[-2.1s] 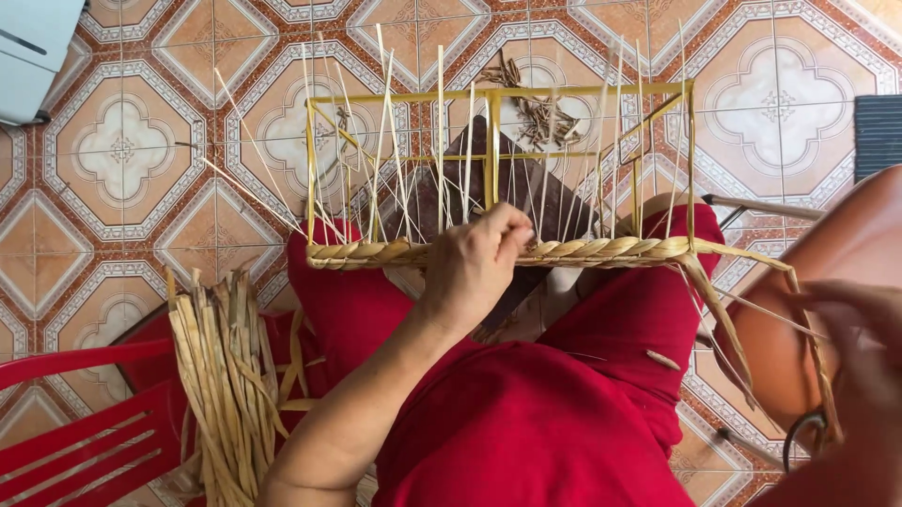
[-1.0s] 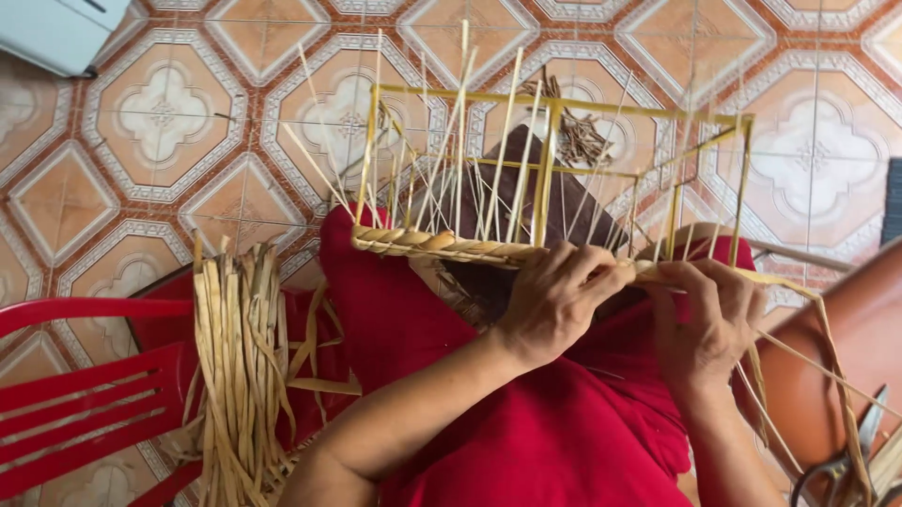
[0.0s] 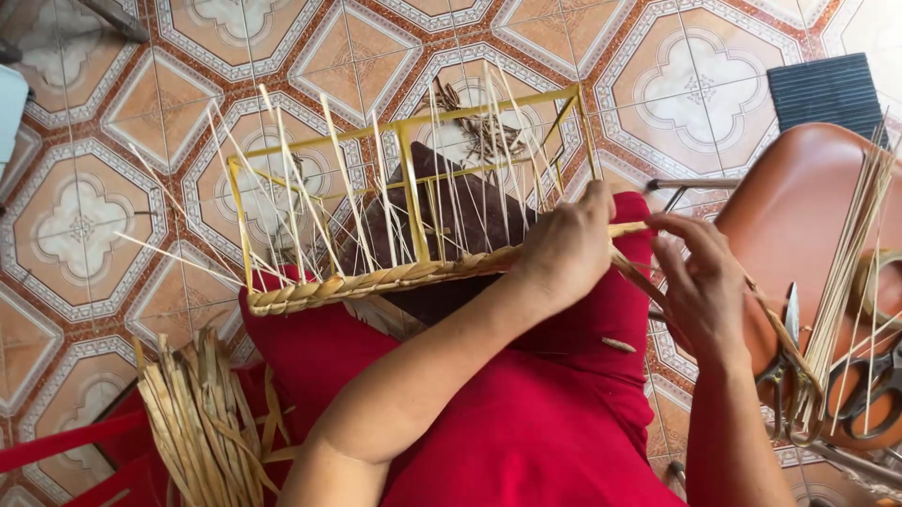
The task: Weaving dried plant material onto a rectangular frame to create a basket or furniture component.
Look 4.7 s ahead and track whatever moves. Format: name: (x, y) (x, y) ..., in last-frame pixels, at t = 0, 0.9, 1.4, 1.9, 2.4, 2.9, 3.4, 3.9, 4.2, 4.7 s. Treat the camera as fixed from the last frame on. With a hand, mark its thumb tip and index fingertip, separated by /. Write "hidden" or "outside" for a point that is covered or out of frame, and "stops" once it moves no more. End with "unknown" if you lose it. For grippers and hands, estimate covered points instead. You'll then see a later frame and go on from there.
yellow wire basket frame with woven base: (420, 211) (428, 207) (422, 210) (427, 213) (422, 213) (386, 230) (386, 227) (394, 225) (373, 222) (414, 206)
long dried weaving strand: (747, 282) (721, 235) (713, 232) (702, 227) (680, 228) (592, 255) (598, 250) (604, 245) (608, 242) (716, 214)
short dried weaving strand: (641, 282) (694, 304) (691, 300) (685, 312) (680, 334) (591, 331) (565, 324) (579, 327) (587, 305) hidden
left hand: (597, 221)/(600, 211) (504, 262)/(519, 233) (492, 286)/(499, 253) (483, 276)/(500, 254) (502, 278)/(513, 258) (318, 320)/(298, 293) (308, 310)/(305, 291) (295, 319)/(284, 303) (315, 329)/(303, 298) (602, 207)/(606, 205)
right hand: (651, 243)/(645, 226) (539, 264)/(538, 236) (541, 271)/(533, 240) (542, 271)/(537, 249) (569, 264)/(567, 256) (355, 330)/(316, 307) (337, 308)/(318, 290) (332, 313)/(315, 289) (389, 318)/(369, 292) (629, 268)/(631, 252)

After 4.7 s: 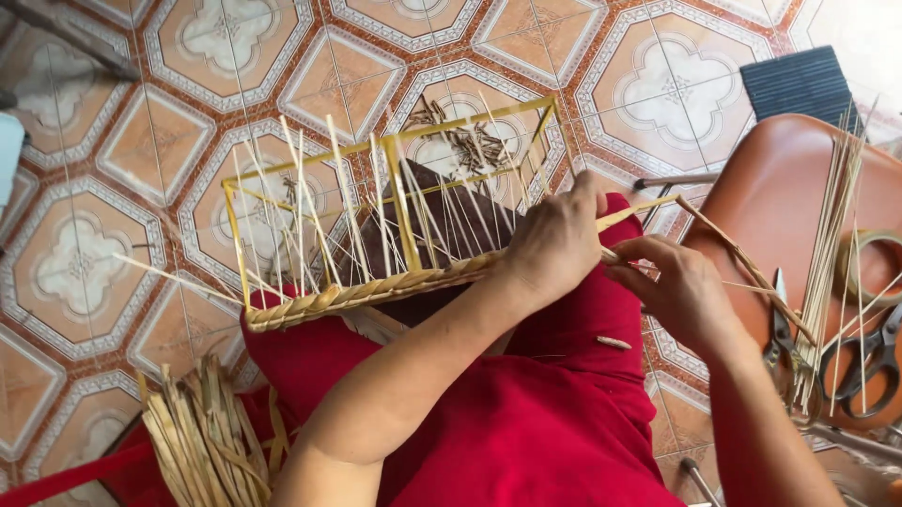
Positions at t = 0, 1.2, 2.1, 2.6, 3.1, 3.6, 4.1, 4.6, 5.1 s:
yellow wire basket frame with woven base: (406, 218) (387, 148) (363, 321) (351, 372) (389, 404) (389, 424) (398, 428) (406, 412) (406, 432)
long dried weaving strand: (693, 211) (402, 103) (477, 415) outside outside outside outside outside outside
short dried weaving strand: hidden (455, 115) (459, 433) (238, 330) (362, 403) (367, 456) outside outside outside
left hand: (586, 210)/(590, 208) (232, 301)/(207, 289) (300, 440)/(298, 429) (269, 469)/(292, 457) (300, 506)/(318, 489) (336, 495)/(334, 482) outside/(368, 502) (353, 492)/(351, 479) outside/(350, 498)
right hand: (616, 267)/(617, 251) (638, 205)/(586, 169) (559, 353)/(553, 324) (417, 465)/(382, 470) (361, 502)/(334, 505) outside outside outside outside

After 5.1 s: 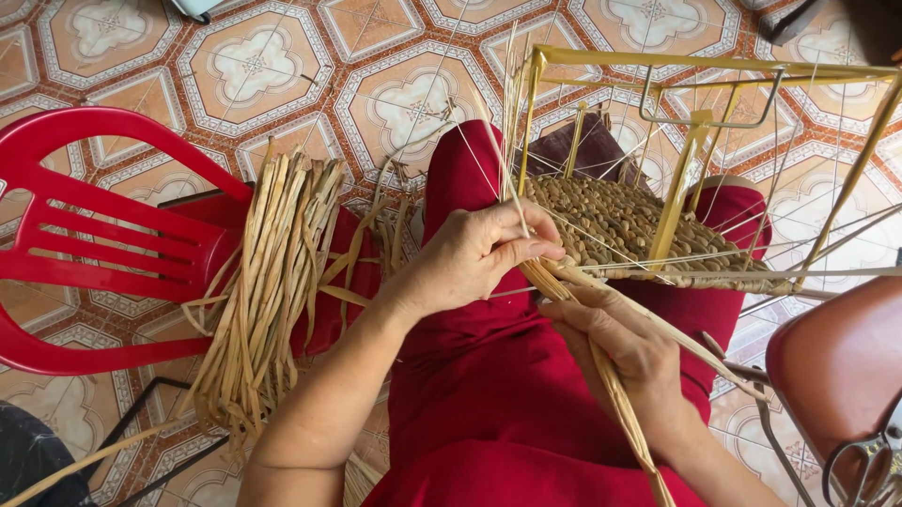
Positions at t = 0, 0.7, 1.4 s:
yellow wire basket frame with woven base: (684, 183) (681, 203) (670, 199)
long dried weaving strand: (615, 387) (737, 242) (681, 329)
short dried weaving strand: (662, 327) (701, 394) (587, 313)
left hand: (542, 249)/(549, 243) (561, 269)/(557, 256) (552, 276)/(550, 265)
right hand: (556, 321)/(554, 302) (561, 309)/(573, 281) (616, 316)/(614, 294)

